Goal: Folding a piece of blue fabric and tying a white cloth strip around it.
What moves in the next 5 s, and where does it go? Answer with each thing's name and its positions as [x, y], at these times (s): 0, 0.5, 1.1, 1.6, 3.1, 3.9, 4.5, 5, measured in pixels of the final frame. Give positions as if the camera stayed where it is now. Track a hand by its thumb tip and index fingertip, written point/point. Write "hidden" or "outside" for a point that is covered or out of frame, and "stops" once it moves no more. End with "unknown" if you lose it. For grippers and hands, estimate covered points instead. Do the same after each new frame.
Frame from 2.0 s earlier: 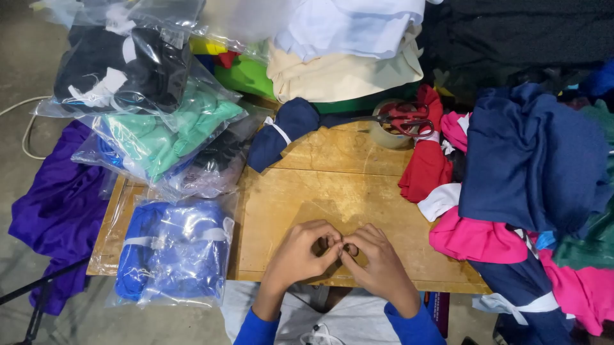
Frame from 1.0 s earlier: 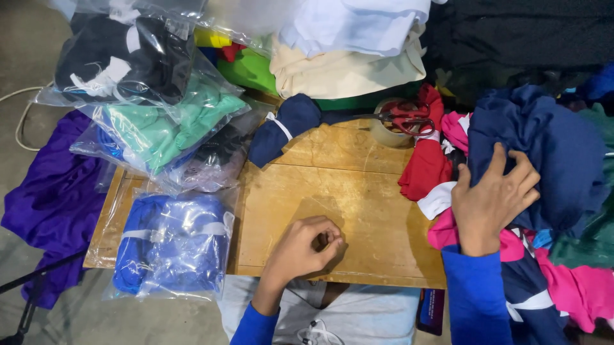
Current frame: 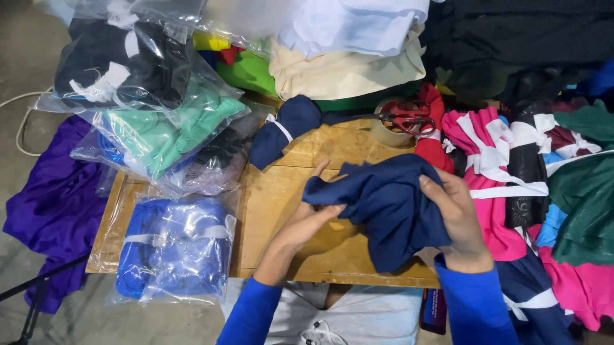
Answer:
navy blue fabric: [386, 203] [353, 200] [343, 179] [344, 180] [348, 186] [349, 186] [343, 189] [344, 191]
left hand: [344, 206]/[325, 161] [313, 158]/[322, 165] [321, 175]/[298, 152] [317, 160]/[298, 143] [288, 159]/[296, 159] [349, 190]/[352, 182] [327, 199]/[313, 206] [332, 187]/[317, 191]
right hand: [419, 178]/[405, 171] [382, 169]/[374, 160] [332, 242]/[332, 191] [356, 203]/[343, 188] [431, 153]/[399, 154] [406, 171]/[406, 164] [407, 167]/[422, 156] [406, 176]/[411, 145]

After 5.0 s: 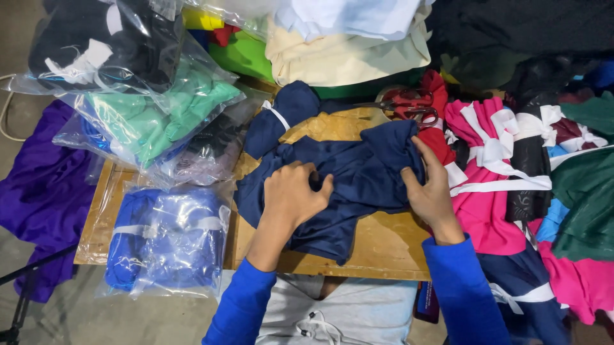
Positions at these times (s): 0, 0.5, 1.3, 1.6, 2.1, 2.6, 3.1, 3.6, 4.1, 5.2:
navy blue fabric: [343, 184] [342, 193] [348, 179] [348, 178] [349, 185] [350, 194] [348, 194] [353, 193] [347, 195] [348, 190]
left hand: [331, 180]/[315, 183] [355, 182]/[361, 154] [333, 158]/[334, 137] [333, 158]/[333, 140] [326, 169]/[323, 129] [318, 153]/[313, 136] [331, 156]/[323, 125] [331, 170]/[323, 130] [323, 180]/[324, 134] [320, 144]/[318, 140]
right hand: [407, 169]/[413, 137] [398, 178]/[385, 155] [408, 157]/[400, 135] [401, 156]/[400, 126] [396, 167]/[408, 119] [400, 167]/[405, 125] [393, 163]/[408, 120] [412, 154]/[416, 117] [390, 166]/[386, 133] [388, 157]/[388, 133]

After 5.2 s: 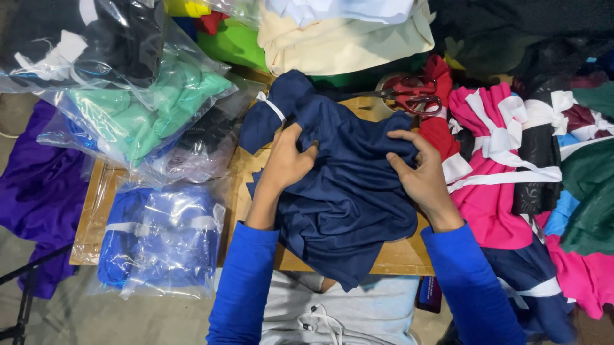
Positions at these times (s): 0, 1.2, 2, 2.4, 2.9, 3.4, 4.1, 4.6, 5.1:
navy blue fabric: [347, 187] [351, 173] [343, 187] [344, 188] [345, 187] [345, 181] [343, 186] stops
left hand: [317, 139]/[316, 135] [320, 131]/[300, 90] [322, 174]/[301, 96] [315, 156]/[285, 97] [324, 158]/[312, 98] [313, 146]/[295, 85] [314, 149]/[301, 98] [304, 141]/[282, 110] [323, 159]/[311, 105]
right hand: [389, 153]/[389, 127] [409, 153]/[446, 97] [380, 174]/[447, 100] [393, 164]/[441, 105] [396, 171]/[428, 117] [411, 152]/[451, 104] [400, 163]/[427, 117] [396, 169]/[429, 116] [391, 184]/[411, 122]

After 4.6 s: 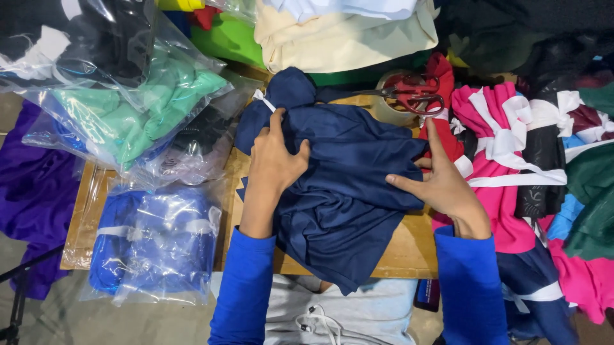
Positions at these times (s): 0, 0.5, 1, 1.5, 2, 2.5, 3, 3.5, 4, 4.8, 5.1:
navy blue fabric: [342, 189] [343, 190] [344, 189] [363, 187] [356, 188] [354, 192] [351, 192] [356, 191] [353, 194] [357, 177] [362, 172]
left hand: [304, 144]/[281, 111] [324, 162]/[311, 106] [311, 128]/[305, 88] [311, 156]/[295, 102] [316, 137]/[296, 88] [318, 156]/[311, 105] [319, 144]/[313, 111] [309, 155]/[312, 117] [320, 149]/[318, 99] [323, 140]/[300, 75] [322, 129]/[288, 76]
right hand: [399, 173]/[433, 118] [394, 187]/[415, 123] [399, 186]/[423, 107] [447, 157]/[461, 99] [417, 154]/[431, 110] [393, 166]/[409, 128] [400, 161]/[411, 128] [404, 165]/[433, 105] [390, 161]/[401, 122] [413, 148]/[442, 99] [430, 145]/[474, 93]

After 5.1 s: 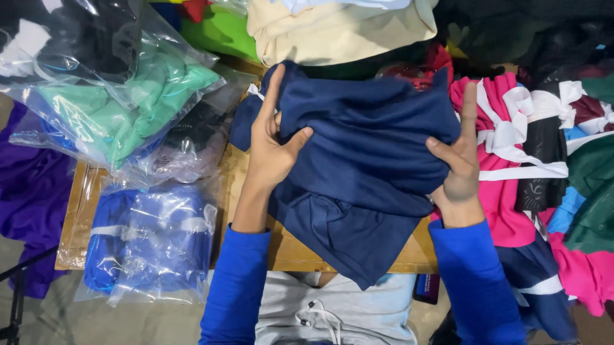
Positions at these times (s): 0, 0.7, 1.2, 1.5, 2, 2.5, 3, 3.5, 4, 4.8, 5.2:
navy blue fabric: [357, 168] [364, 216] [342, 217] [340, 216] [344, 216] [335, 187] [342, 165] [330, 173] [328, 170] [338, 164] [333, 169]
left hand: [314, 124]/[279, 70] [274, 173]/[308, 153] [278, 166]/[315, 157] [286, 147]/[287, 151] [313, 181]/[322, 155] [286, 129]/[299, 108] [268, 116]/[265, 97] [266, 136]/[254, 120] [255, 138]/[240, 120] [287, 126]/[273, 108] [278, 124]/[264, 109]
right hand: [426, 139]/[471, 84] [463, 155]/[448, 136] [430, 182]/[395, 163] [399, 177]/[404, 179] [387, 203]/[385, 165] [406, 164]/[428, 106] [411, 153]/[451, 98] [401, 142]/[380, 141] [385, 154]/[380, 146] [409, 154]/[431, 117] [400, 145]/[407, 118]

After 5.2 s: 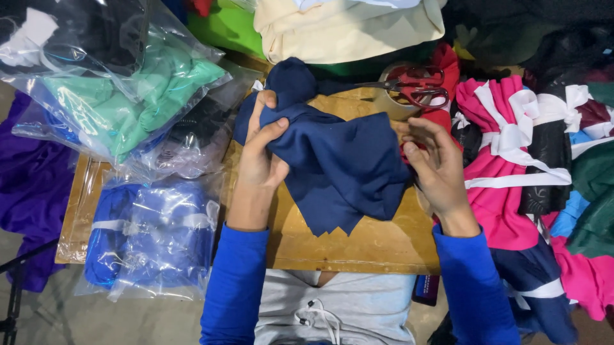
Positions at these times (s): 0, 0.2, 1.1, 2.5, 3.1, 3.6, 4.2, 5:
navy blue fabric: [338, 168] [338, 169] [344, 154] [373, 92] [377, 84] [362, 112] [370, 97] [366, 92]
left hand: [284, 121]/[270, 106] [290, 124]/[274, 109] [281, 104]/[271, 101] [274, 72]/[262, 61] [276, 46]/[267, 38] [282, 62]/[273, 42] [274, 67]/[257, 40] [252, 69]/outside
right hand: [406, 146]/[413, 119] [393, 149]/[397, 130] [410, 134]/[416, 121] [493, 67]/[497, 62] [528, 109]/[537, 100] [518, 78]/[486, 35] [503, 87]/[541, 45] [503, 73]/[571, 37]

